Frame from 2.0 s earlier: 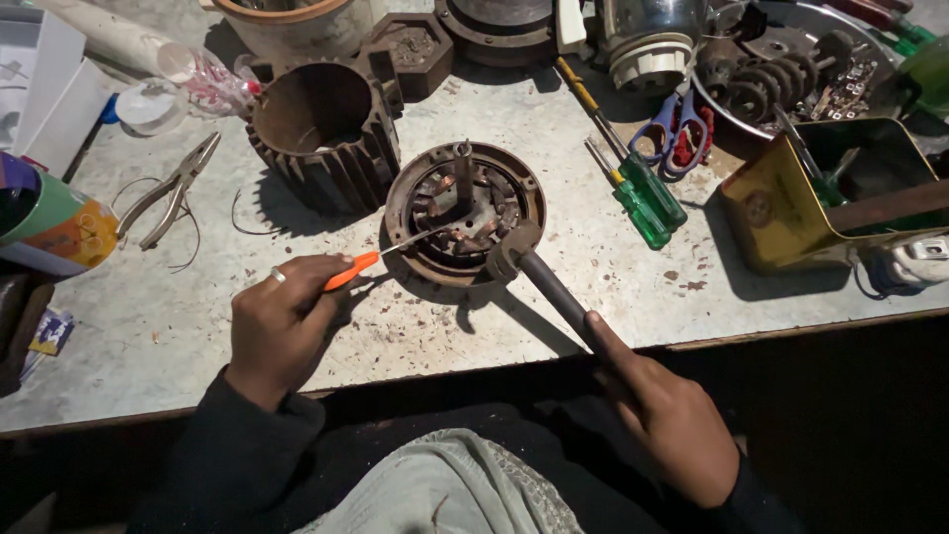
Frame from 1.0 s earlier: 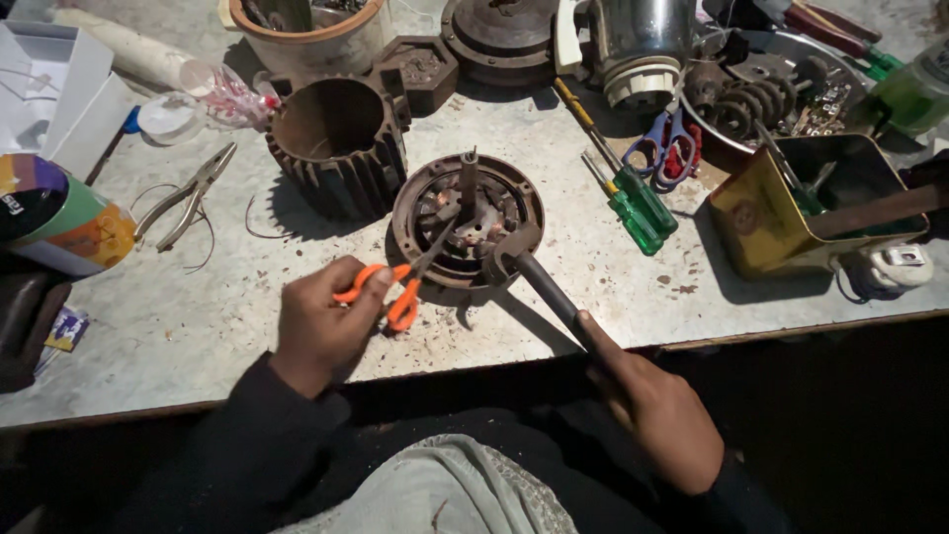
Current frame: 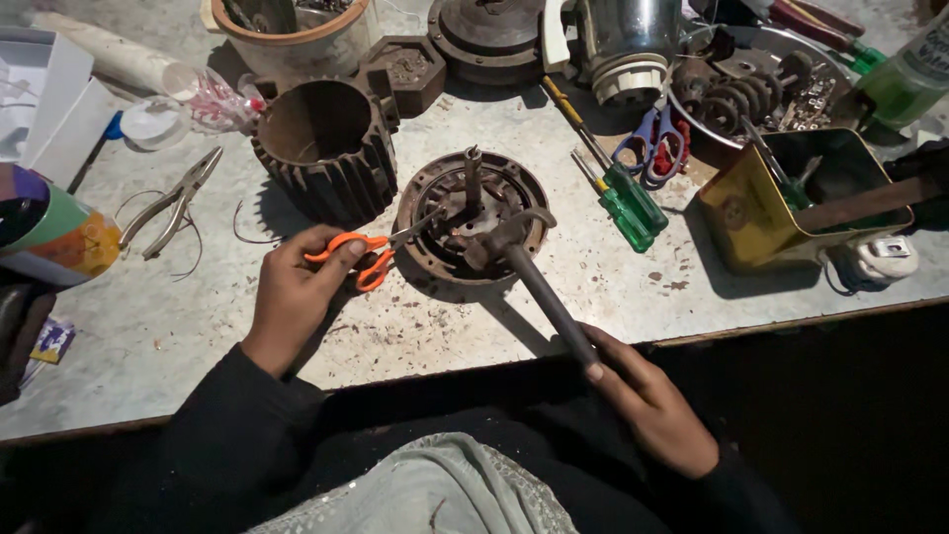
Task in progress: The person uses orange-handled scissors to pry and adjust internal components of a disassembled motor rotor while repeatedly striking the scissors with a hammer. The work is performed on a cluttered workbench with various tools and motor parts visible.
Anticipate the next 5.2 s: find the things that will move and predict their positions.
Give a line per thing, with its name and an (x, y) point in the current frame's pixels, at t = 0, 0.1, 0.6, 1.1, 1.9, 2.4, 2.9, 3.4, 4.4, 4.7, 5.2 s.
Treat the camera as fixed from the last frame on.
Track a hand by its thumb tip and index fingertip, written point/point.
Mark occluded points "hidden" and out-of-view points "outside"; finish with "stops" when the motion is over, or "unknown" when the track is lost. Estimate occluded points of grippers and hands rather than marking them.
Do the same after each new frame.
orange-handled scissors: (383, 245) (385, 240) (378, 230) (382, 229) (387, 226) (387, 229) (388, 229) (389, 229) (397, 234) stops
claw hammer: (544, 294) (539, 294) (547, 277) (519, 277) (535, 268) (541, 217) (578, 191) (610, 182) (554, 234) (537, 212) (625, 188)
left hand: (358, 246)/(361, 242) (362, 245)/(366, 239) (354, 241)/(357, 226) (355, 241)/(361, 226) (362, 223)/(361, 221) (371, 236)/(365, 229) (370, 238)/(362, 234) (367, 241)/(361, 238) (380, 243)/(373, 232) (381, 250)/(370, 238) (383, 250)/(369, 240)
right hand: (592, 370)/(584, 329) (588, 372)/(581, 330) (589, 366)/(594, 307) (584, 354)/(564, 296) (591, 351)/(581, 288) (584, 330)/(588, 261) (609, 327)/(612, 247) (598, 318)/(614, 236) (568, 321)/(559, 271) (588, 336)/(585, 267) (628, 324)/(650, 251)

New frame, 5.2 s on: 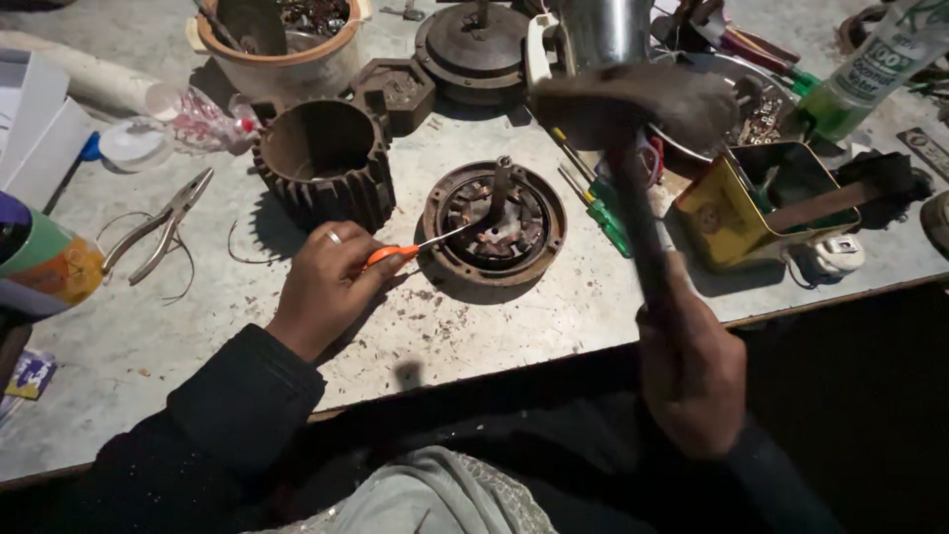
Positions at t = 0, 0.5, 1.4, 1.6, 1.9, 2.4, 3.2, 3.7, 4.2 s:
claw hammer: (635, 200) (574, 251) (583, 280) (582, 280) (581, 282) (581, 284) (582, 282) (581, 281) (566, 286)
left hand: (397, 264)/(381, 255) (390, 258)/(376, 249) (375, 273)/(385, 252) (370, 271)/(382, 249) (375, 274)/(379, 253) (383, 267)/(378, 253) (385, 274)/(397, 258) (392, 287)/(391, 272) (400, 289)/(395, 268)
right hand: (641, 325)/(662, 256) (625, 352)/(619, 285) (640, 379)/(627, 306) (640, 382)/(626, 307) (633, 378)/(622, 308) (631, 383)/(621, 310) (632, 379)/(620, 304) (630, 378)/(620, 304) (629, 391)/(613, 316)

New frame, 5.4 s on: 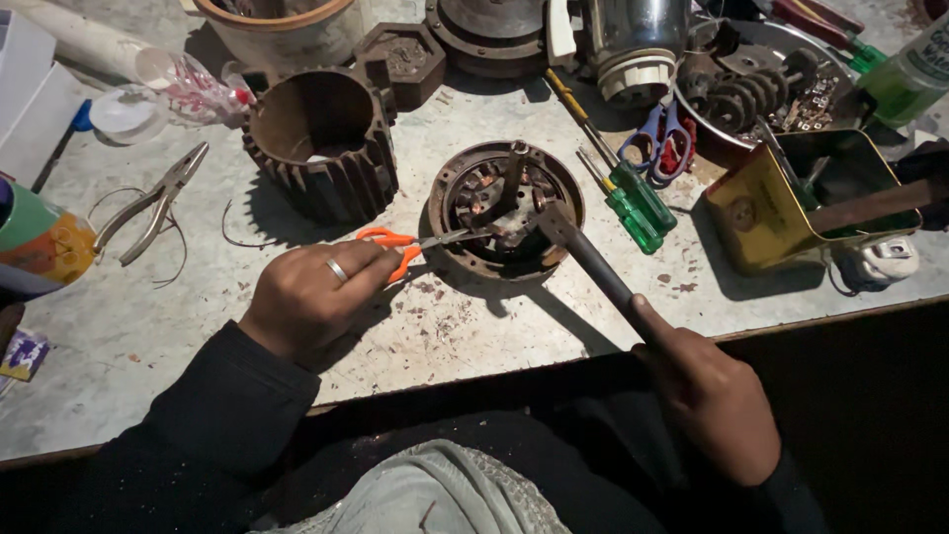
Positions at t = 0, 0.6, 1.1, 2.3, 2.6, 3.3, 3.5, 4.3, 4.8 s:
orange-handled scissors: (406, 246) (411, 228) (421, 230) (420, 250) (411, 240) (414, 249) (416, 248) (405, 231) (397, 235)
claw hammer: (596, 268) (591, 267) (584, 273) (587, 235) (592, 234) (576, 223) (579, 225) (578, 234) (573, 237)
left hand: (388, 269)/(390, 255) (387, 241)/(389, 226) (396, 246)/(400, 229) (406, 250)/(401, 242) (395, 246)/(391, 236) (396, 254)/(394, 240) (393, 253)/(388, 244) (382, 241)/(381, 230) (366, 227)/(370, 226)
right hand: (635, 367)/(635, 294) (635, 369)/(633, 297) (638, 372)/(627, 302) (624, 312)/(616, 260) (643, 310)/(631, 267) (617, 297)/(608, 254) (607, 310)/(604, 262) (604, 325)/(605, 268) (597, 329)/(596, 275)

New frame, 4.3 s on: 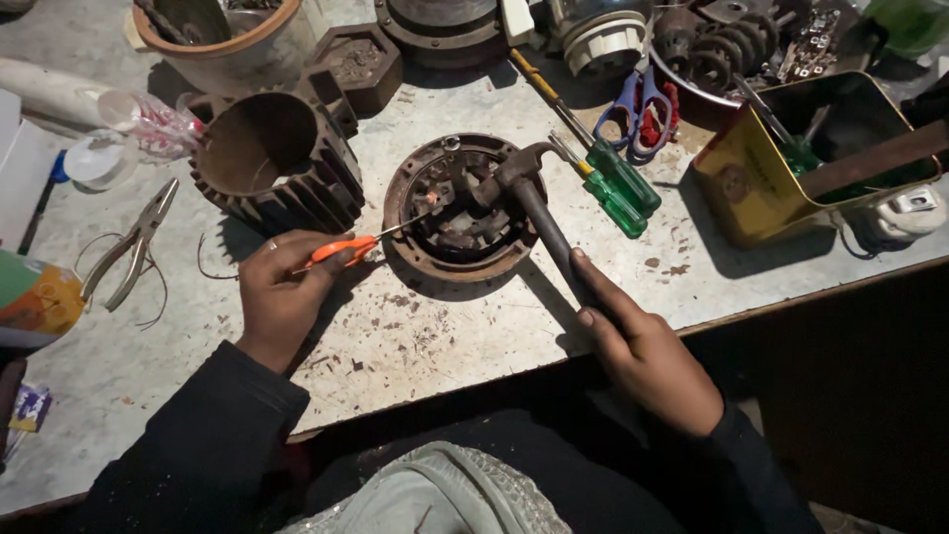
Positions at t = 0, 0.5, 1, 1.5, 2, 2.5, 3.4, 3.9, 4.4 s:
claw hammer: (546, 224) (543, 227) (574, 226) (572, 229) (561, 236) (565, 232) (570, 246) (578, 244) (577, 235)
left hand: (343, 255)/(340, 244) (326, 242)/(333, 240) (349, 265)/(356, 246) (371, 249)/(369, 243) (381, 232)/(378, 222) (385, 234)/(383, 221) (389, 238)/(388, 233) (383, 237)/(383, 233) (369, 244)/(371, 241)
right hand: (582, 319)/(579, 256) (578, 322)/(573, 263) (607, 317)/(601, 254) (608, 322)/(600, 256) (602, 330)/(593, 260) (601, 328)/(596, 257) (621, 345)/(608, 272) (621, 336)/(613, 261) (619, 335)/(622, 263)

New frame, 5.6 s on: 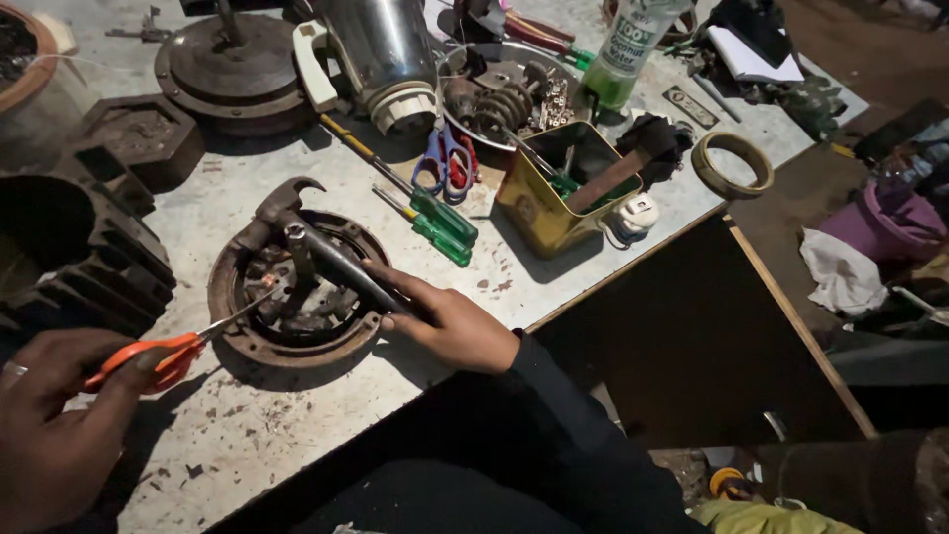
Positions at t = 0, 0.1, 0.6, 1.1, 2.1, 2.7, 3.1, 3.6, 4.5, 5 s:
orange-handled scissors: (188, 343) (187, 347) (184, 348) (195, 328) (190, 320) (179, 325) (195, 320) stops
claw hammer: (329, 258) (325, 255) (312, 244) (317, 255) (330, 251) (369, 292) (354, 282) (319, 314) (327, 306) (328, 306)
left hand: (148, 362)/(142, 352) (153, 360)/(147, 354) (161, 380)/(158, 369) (150, 331)/(140, 322) (146, 344)/(143, 322) (146, 341)/(133, 322) (153, 344)/(145, 323) (168, 337)/(171, 322) (157, 330)/(156, 316) (159, 331)/(162, 320)
right hand: (385, 328)/(371, 264) (387, 330)/(374, 264) (384, 322)/(364, 261) (381, 329)/(363, 263) (393, 322)/(383, 261) (426, 383)/(415, 311) (424, 393)/(404, 324) (418, 410)/(361, 336) (417, 399)/(370, 324) (420, 400)/(372, 325)

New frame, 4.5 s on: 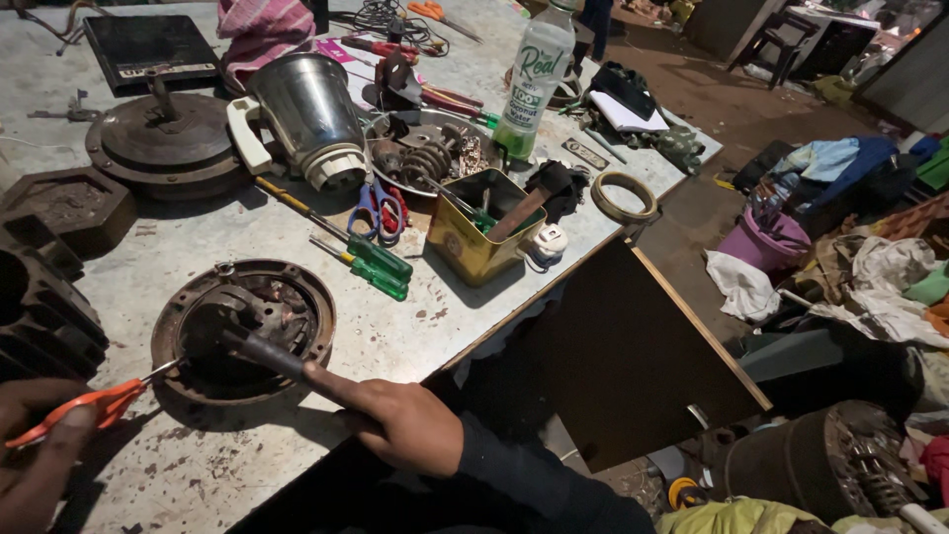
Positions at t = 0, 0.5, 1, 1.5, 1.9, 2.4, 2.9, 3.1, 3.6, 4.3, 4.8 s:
claw hammer: (267, 353) (268, 353) (269, 354) (262, 358) (261, 359) (258, 360) (259, 360) (259, 358) (265, 362) (375, 283) (336, 307)
left hand: (86, 408)/(83, 396) (87, 409)/(90, 400) (103, 417)/(102, 406) (110, 419)/(103, 406) (114, 417)/(105, 413) (106, 415)/(112, 411) (106, 417)/(107, 419) (103, 419)/(104, 419) (97, 409)/(108, 414) (106, 400)/(131, 397) (97, 397)/(135, 389)
right hand: (362, 433)/(310, 363) (366, 434)/(311, 364) (374, 439)/(313, 366) (366, 440)/(311, 371) (361, 435)/(311, 371) (356, 437)/(310, 372) (357, 438)/(309, 373) (357, 435)/(308, 371) (360, 439)/(311, 377) (404, 358)/(404, 308) (376, 374)/(368, 321)

